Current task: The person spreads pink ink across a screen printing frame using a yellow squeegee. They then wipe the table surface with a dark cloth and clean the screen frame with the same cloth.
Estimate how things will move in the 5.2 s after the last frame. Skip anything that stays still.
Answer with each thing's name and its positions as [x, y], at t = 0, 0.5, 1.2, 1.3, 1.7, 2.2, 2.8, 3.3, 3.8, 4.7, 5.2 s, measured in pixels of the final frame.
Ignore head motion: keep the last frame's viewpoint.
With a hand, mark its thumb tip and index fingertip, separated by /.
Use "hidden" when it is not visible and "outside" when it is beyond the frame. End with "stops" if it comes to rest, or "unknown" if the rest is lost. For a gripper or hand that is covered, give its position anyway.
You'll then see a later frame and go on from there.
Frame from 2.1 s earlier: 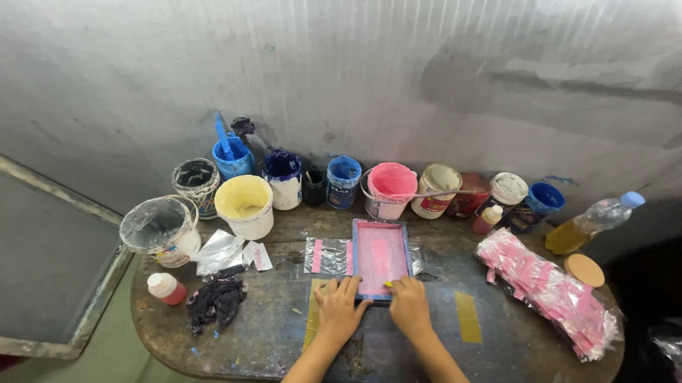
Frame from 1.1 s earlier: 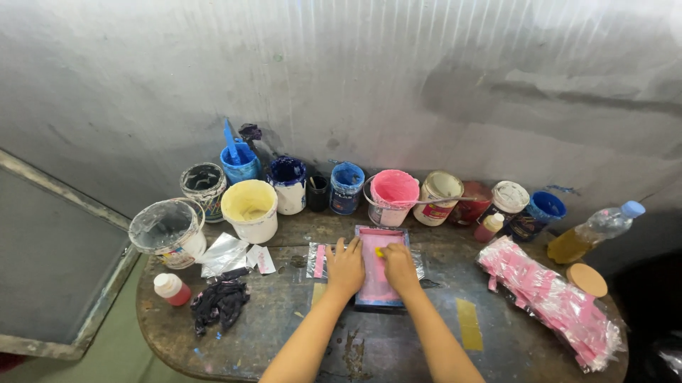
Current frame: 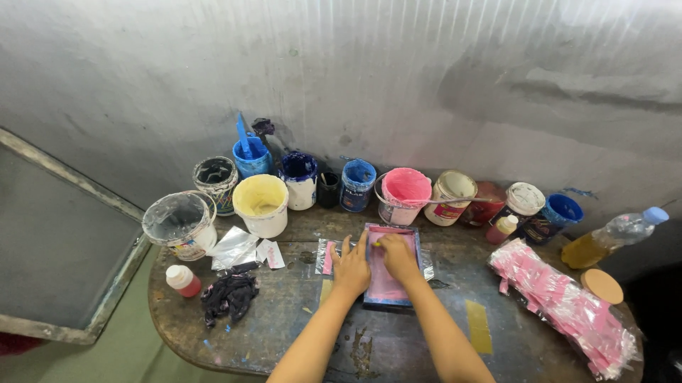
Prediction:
yellow squeegee: [377, 244] [383, 281] [378, 276] [378, 292] [392, 233] [391, 291] [401, 234] [403, 280] [383, 285] [389, 289] [402, 240]
left hand: [362, 264]/[365, 231] [358, 265]/[365, 233] [371, 269]/[365, 236] [362, 260]/[367, 238] [361, 257]/[369, 247] [361, 259]/[368, 239] [381, 301]/[368, 271] [381, 303]/[367, 279] [378, 304]/[365, 274] [381, 304]/[366, 285] [372, 251]/[370, 242]
right hand: [384, 245]/[374, 243] [394, 285]/[379, 286] [385, 277]/[376, 277] [387, 292]/[376, 292] [398, 236]/[390, 236] [402, 293]/[390, 291] [407, 238]/[398, 232] [404, 282]/[405, 284] [386, 291]/[386, 293] [395, 294]/[389, 286] [403, 242]/[399, 239]

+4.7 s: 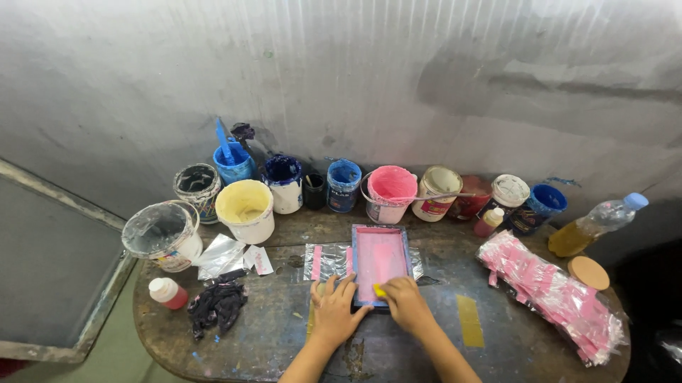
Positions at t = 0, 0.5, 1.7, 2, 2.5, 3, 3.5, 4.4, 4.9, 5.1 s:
yellow squeegee: [379, 290] [394, 243] [389, 274] [376, 236] [379, 278] [391, 245] [390, 270] [396, 235] stops
left hand: [372, 306]/[356, 288] [360, 253]/[359, 244] [356, 248]/[358, 233] [353, 249]/[357, 233] [354, 249]/[356, 233] [354, 249]/[357, 233] [355, 248]/[356, 233] [336, 256]/[336, 244] [304, 268]/[307, 258] [304, 269]/[306, 258]
right hand: [386, 295]/[379, 287] [392, 242]/[388, 240] [396, 274]/[387, 276] [381, 234]/[374, 234] [387, 280]/[378, 281] [396, 244]/[390, 245] [398, 269]/[390, 274] [394, 233]/[400, 227] [395, 231]/[396, 228] [393, 229]/[395, 225]

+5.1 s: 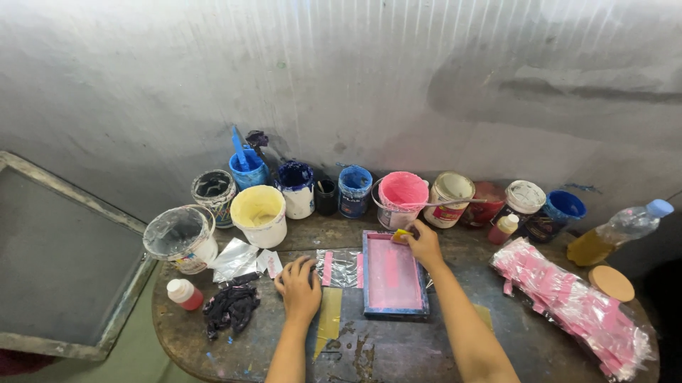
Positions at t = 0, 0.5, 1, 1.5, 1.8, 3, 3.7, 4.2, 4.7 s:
small blue screen printing frame with pink mesh: [393, 272] [393, 272] [393, 273] [393, 273] [393, 273] [400, 270] [414, 275] [421, 272] [422, 274]
clear plastic sheet with pink stripes: [350, 269] [350, 269] [350, 269] [350, 269] [350, 269] [348, 269] [345, 271] [335, 268] [334, 263]
left hand: [315, 275]/[317, 264] [313, 273]/[317, 264] [315, 270]/[319, 260] [315, 271]/[319, 260] [315, 272]/[321, 261] [311, 274]/[318, 260] [298, 277]/[307, 264] [296, 269]/[292, 258] [352, 286]/[352, 282]
right hand: [405, 236]/[406, 232] [427, 246]/[424, 237] [427, 275]/[429, 267] [423, 274]/[424, 270] [420, 277]/[423, 273] [427, 277]/[427, 274] [443, 280]/[443, 278] [450, 279]/[450, 277] [452, 280]/[453, 277]

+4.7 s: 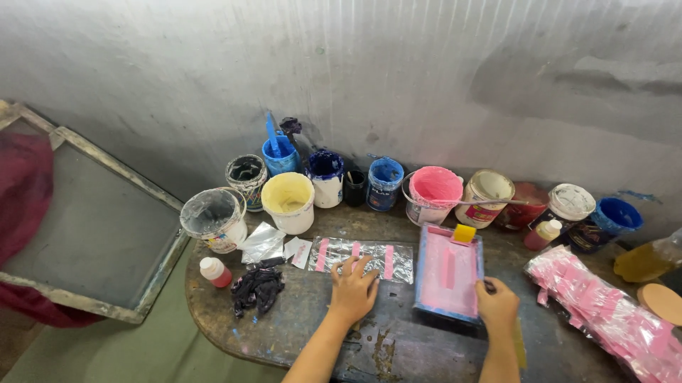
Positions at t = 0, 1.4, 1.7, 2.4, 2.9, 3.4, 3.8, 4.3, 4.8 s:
small blue screen printing frame with pink mesh: [450, 273] [446, 273] [408, 261] [408, 266] stops
left hand: [376, 280]/[377, 275] [379, 276]/[386, 267] [364, 267]/[369, 260] [362, 266]/[369, 262] [369, 271]/[373, 266] [382, 278]/[380, 268] [386, 282]/[382, 267] [371, 278]/[373, 267] [371, 277]/[373, 266]
right hand: [481, 282]/[483, 279] [478, 281]/[478, 278] [439, 266]/[437, 264] [436, 271]/[436, 272] [439, 274]/[441, 271] [438, 273]/[442, 269] [448, 267]/[452, 267] [440, 273]/[443, 267] [440, 272]/[444, 266]

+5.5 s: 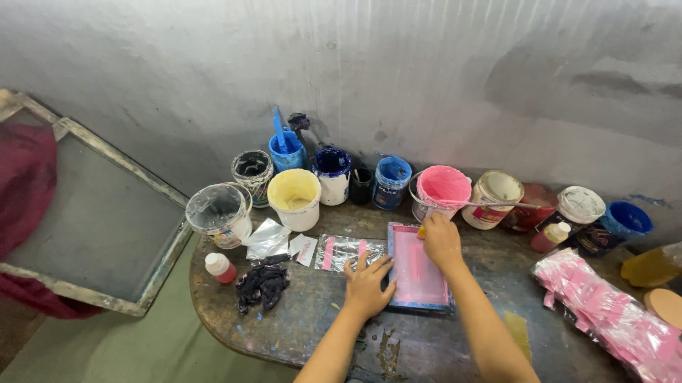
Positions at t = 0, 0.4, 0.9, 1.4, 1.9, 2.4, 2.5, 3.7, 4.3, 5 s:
yellow squeegee: [422, 231] [415, 245] [417, 291] [421, 235] [414, 267] [417, 268] [410, 248] [401, 236] [400, 293] [411, 232]
left hand: [395, 281]/[393, 262] [394, 280]/[392, 263] [392, 274]/[391, 265] [393, 271]/[390, 267] [392, 270]/[390, 267] [390, 269]/[390, 267] [389, 269]/[390, 266] [384, 273]/[388, 246] [384, 274]/[388, 248] [389, 249]/[393, 229]
right hand: [429, 232]/[427, 228] [420, 252]/[412, 244] [428, 295]/[417, 295] [427, 235]/[420, 234] [424, 271]/[411, 266] [426, 271]/[415, 269] [419, 250]/[409, 248] [409, 239]/[401, 235] [418, 304]/[401, 296] [417, 232]/[409, 230]

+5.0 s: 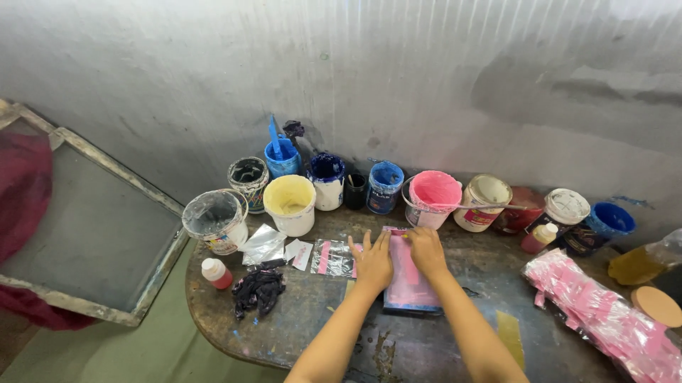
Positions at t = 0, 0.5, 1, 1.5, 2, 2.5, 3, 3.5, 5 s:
yellow squeegee: [406, 236] [410, 297] [417, 237] [424, 272] [420, 292] [410, 240] [407, 283] [416, 233] [396, 239]
right hand: [412, 237]/[405, 235] [421, 299]/[409, 296] [426, 240]/[416, 236] [433, 276]/[422, 272] [427, 303]/[418, 295] [413, 244]/[407, 240] [414, 287]/[405, 283] [423, 238]/[418, 234] [400, 242]/[393, 241]

